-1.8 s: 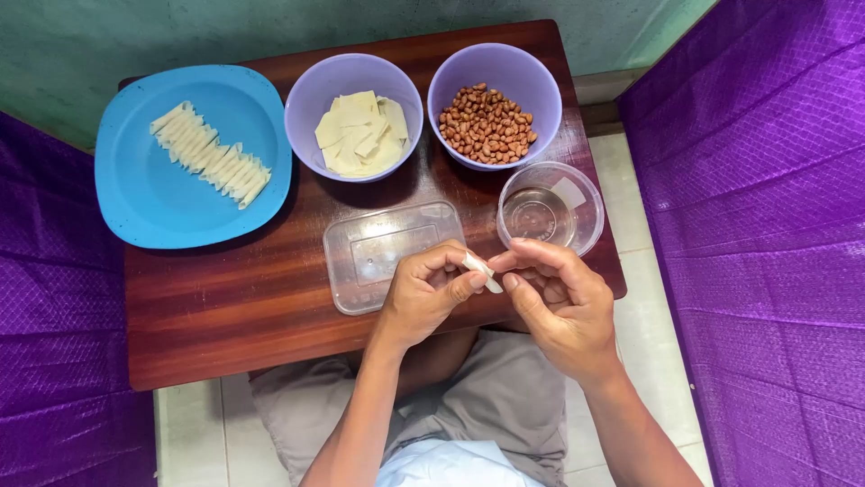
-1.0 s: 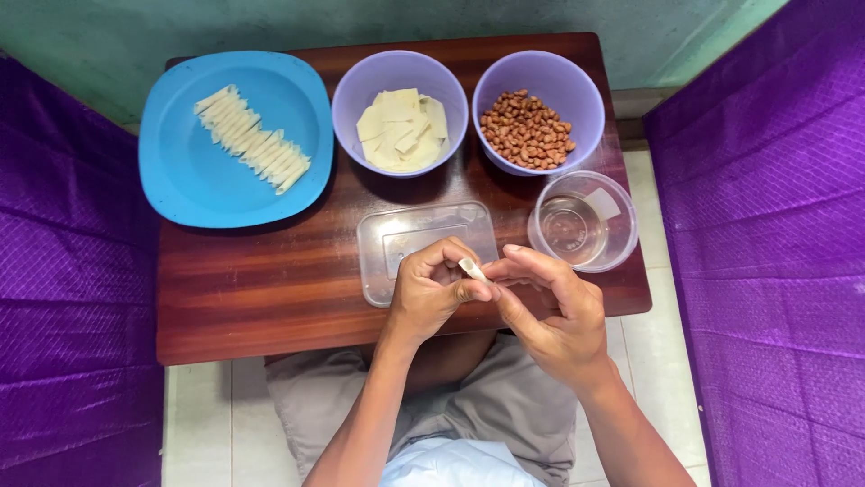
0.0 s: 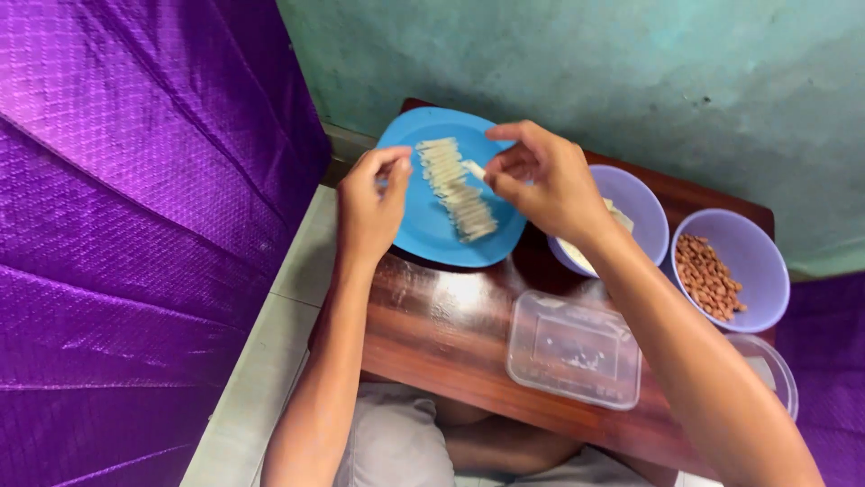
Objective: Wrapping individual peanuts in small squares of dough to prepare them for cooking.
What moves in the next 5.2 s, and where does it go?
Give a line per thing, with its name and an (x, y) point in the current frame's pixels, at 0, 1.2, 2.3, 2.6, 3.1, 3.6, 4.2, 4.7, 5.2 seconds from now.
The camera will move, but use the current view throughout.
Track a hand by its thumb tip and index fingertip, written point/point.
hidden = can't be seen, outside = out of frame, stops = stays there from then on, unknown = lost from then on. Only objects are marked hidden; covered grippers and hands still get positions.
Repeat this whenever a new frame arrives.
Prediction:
small rolled dough parcel: (474, 169) (413, 124) (426, 158) stops
blue plastic plate: (450, 188) (450, 188) (450, 188) (450, 188) (432, 179) (428, 201) (442, 220) stops
left hand: (403, 164)/(408, 156) (399, 136)/(399, 92) (438, 203)/(434, 162) (461, 228)/(461, 202) (478, 262)/(458, 243) (487, 282)/(463, 263) (463, 257)/(461, 264) (482, 277)/(479, 299) (520, 327)/(477, 362)
right hand: (495, 184)/(488, 137) (434, 119)/(400, 77) (507, 178)/(507, 118) (535, 250)/(542, 190) (538, 321)/(539, 289) (530, 313)/(529, 293) (561, 312)/(564, 286) (579, 316)/(594, 293) (565, 323)/(546, 329)

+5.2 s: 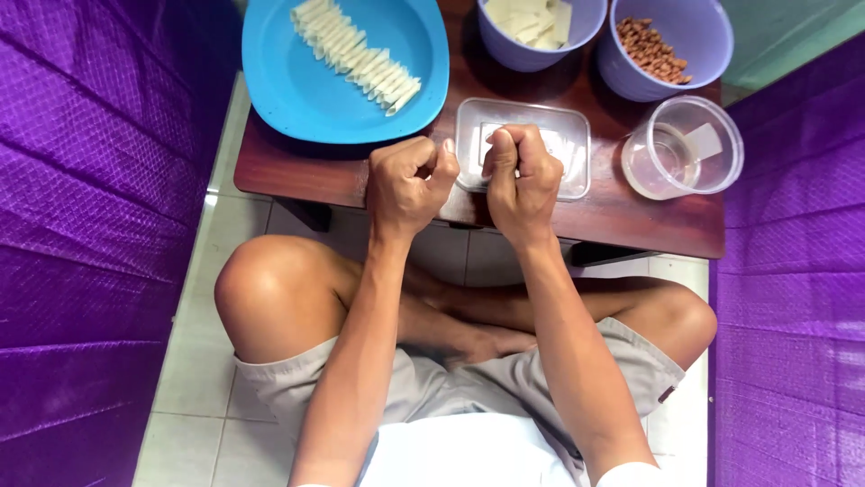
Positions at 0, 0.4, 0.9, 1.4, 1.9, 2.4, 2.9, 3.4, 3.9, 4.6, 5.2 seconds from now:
purple bowl of dough squares: (541, 16) (541, 16) (541, 16) (541, 16) (541, 16) (540, 40) (541, 59) (535, 67) stops
left hand: (452, 140)/(420, 190) (444, 141)/(411, 190) (451, 143)/(425, 192) (452, 162)/(437, 193) (474, 155)/(451, 181) outside (535, 27)/outside (532, 22)/outside (528, 22)/outside stops
right hand: (500, 129)/(486, 146) (516, 134)/(506, 179) (534, 135)/(522, 188) (542, 163)/(538, 194) (545, 183)/(559, 162) (693, 55)/(691, 36) (639, 87)/(636, 74) (616, 111)/(605, 85) (676, 55)/(653, 45) (613, 109)/(613, 83) (671, 44)/(652, 45)

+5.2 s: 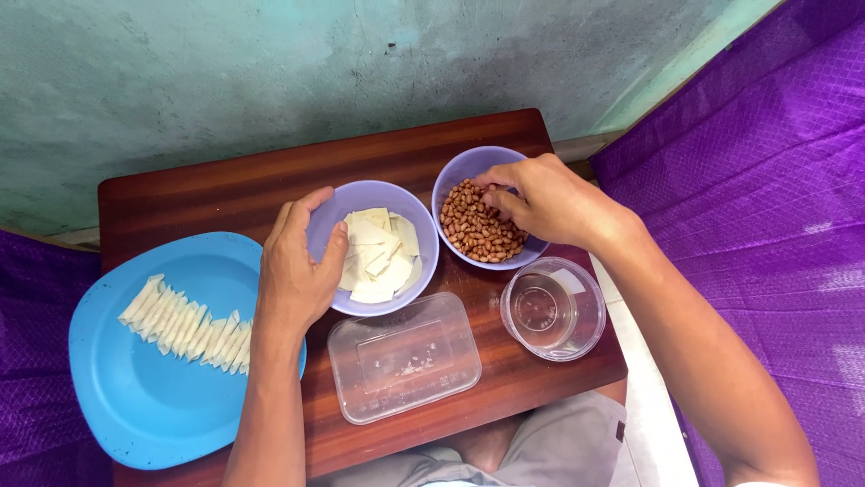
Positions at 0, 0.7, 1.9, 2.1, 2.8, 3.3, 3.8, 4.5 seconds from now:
left hand: (342, 231)/(332, 195) (340, 231)/(331, 196) (307, 224)/(332, 199) (297, 225)/(327, 199) (298, 222)/(324, 197) (287, 223)/(312, 193) (345, 243)/(344, 222) (350, 236)/(346, 232)
right hand: (491, 197)/(478, 192) (497, 209)/(476, 195) (438, 236)/(431, 232) (389, 277)/(385, 276) (375, 275)/(371, 277) (368, 248)/(357, 242) (370, 240)/(362, 221) (363, 241)/(353, 225)

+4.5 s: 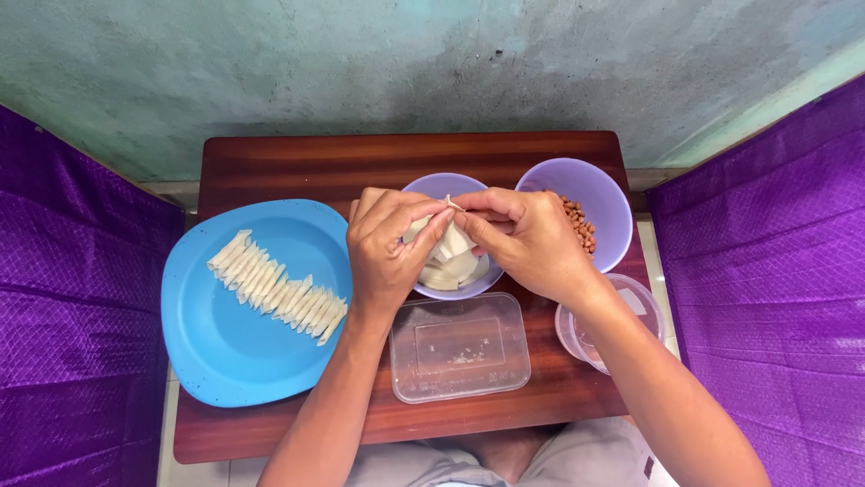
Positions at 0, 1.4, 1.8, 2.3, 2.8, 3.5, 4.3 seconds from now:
thin pale dough square: (447, 231) (453, 232) (457, 226) (445, 209) (452, 221) (463, 223) (462, 233)
thin pale dough square: (445, 231) (451, 232) (454, 226) (445, 209) (452, 221) (461, 223) (459, 233)
left hand: (450, 211)/(449, 207) (447, 215)/(443, 218) (444, 210)/(438, 216) (429, 200)/(425, 191) (431, 200)/(435, 182) (447, 211)/(445, 202) (471, 232)/(474, 202)
right hand: (461, 218)/(451, 203) (467, 224)/(455, 202) (470, 229)/(463, 193) (481, 207)/(471, 171) (471, 222)/(460, 197) (487, 219)/(482, 209) (475, 228)/(473, 215)

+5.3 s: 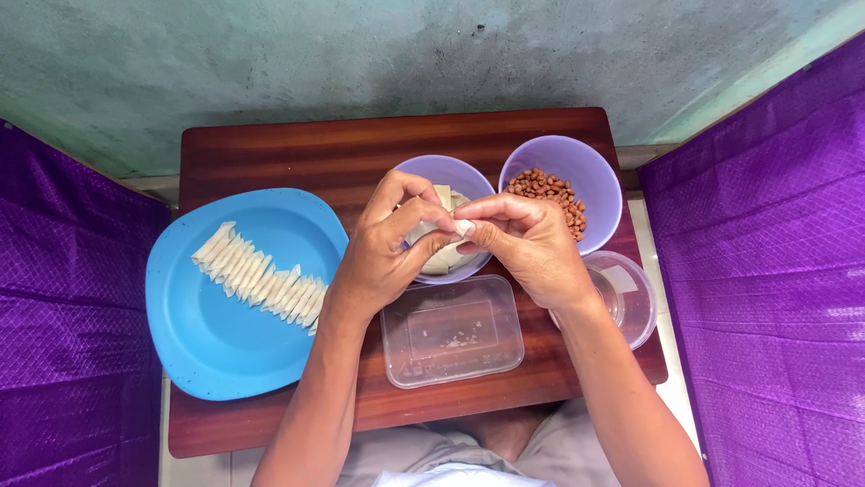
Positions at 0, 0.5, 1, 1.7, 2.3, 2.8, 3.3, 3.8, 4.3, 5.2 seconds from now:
thin pale dough square: (454, 231) (466, 267) (490, 368) (541, 436) (565, 450) (567, 457) (560, 471) (559, 469) (559, 464) (519, 328)
thin pale dough square: (451, 231) (462, 254) (476, 331) (511, 372) (528, 379) (528, 379) (523, 388) (521, 386) (522, 384) (503, 361)
left hand: (460, 232)/(456, 225) (475, 278)/(467, 262) (486, 379)/(486, 372) (547, 456)/(536, 454) (581, 478)/(565, 471) (564, 474)/(557, 473) outside (558, 486)/outside (556, 484)/(550, 484) (499, 448)/(503, 442)
right hand: (466, 226)/(461, 213) (476, 255)/(473, 238) (496, 336)/(491, 319) (548, 404)/(538, 386) (566, 415)/(555, 397) (576, 440)/(562, 416) (571, 452)/(556, 426) (567, 450)/(553, 424) (570, 443)/(554, 418) (538, 329)/(527, 301)

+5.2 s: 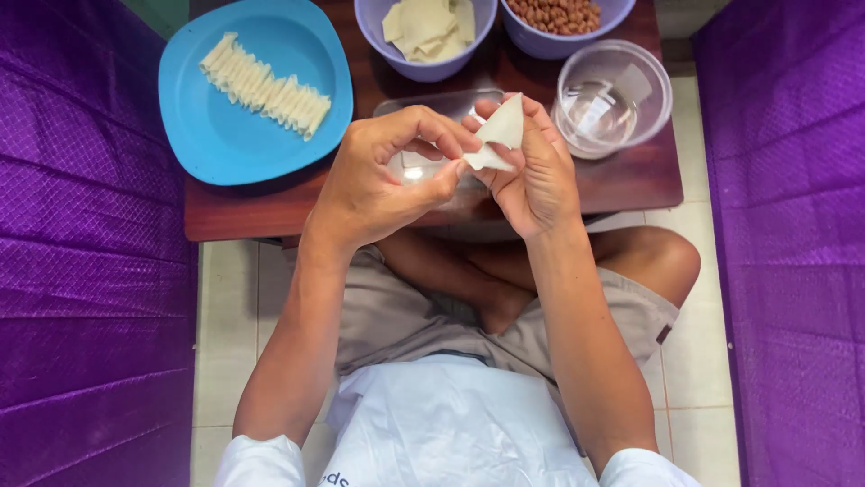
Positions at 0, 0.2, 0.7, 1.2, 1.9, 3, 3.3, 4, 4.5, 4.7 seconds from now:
thin pale dough square: (504, 123) (493, 98) (486, 105) (484, 123) (482, 144) (458, 117) (459, 134) (442, 130) (443, 129) (449, 118)
thin pale dough square: (487, 158) (458, 132) (433, 51) (428, 24) stops
left hand: (456, 180)/(456, 163) (434, 126)/(428, 108) (424, 8)/outside (459, 71)/(467, 58) (454, 101)/(451, 144) (441, 113)/(446, 87) (426, 69)/(418, 47) (438, 138)/(431, 116) (436, 134)/(433, 119) (435, 122)/(436, 108)
right hand: (520, 113)/(515, 98) (515, 89)/(511, 78) (508, 92)/(499, 86) (506, 106)/(495, 102) (500, 125)/(490, 122) (483, 111)/(487, 104) (472, 128)/(473, 119) (454, 139)/(454, 126) (457, 131)/(459, 128) (470, 120)/(466, 120)

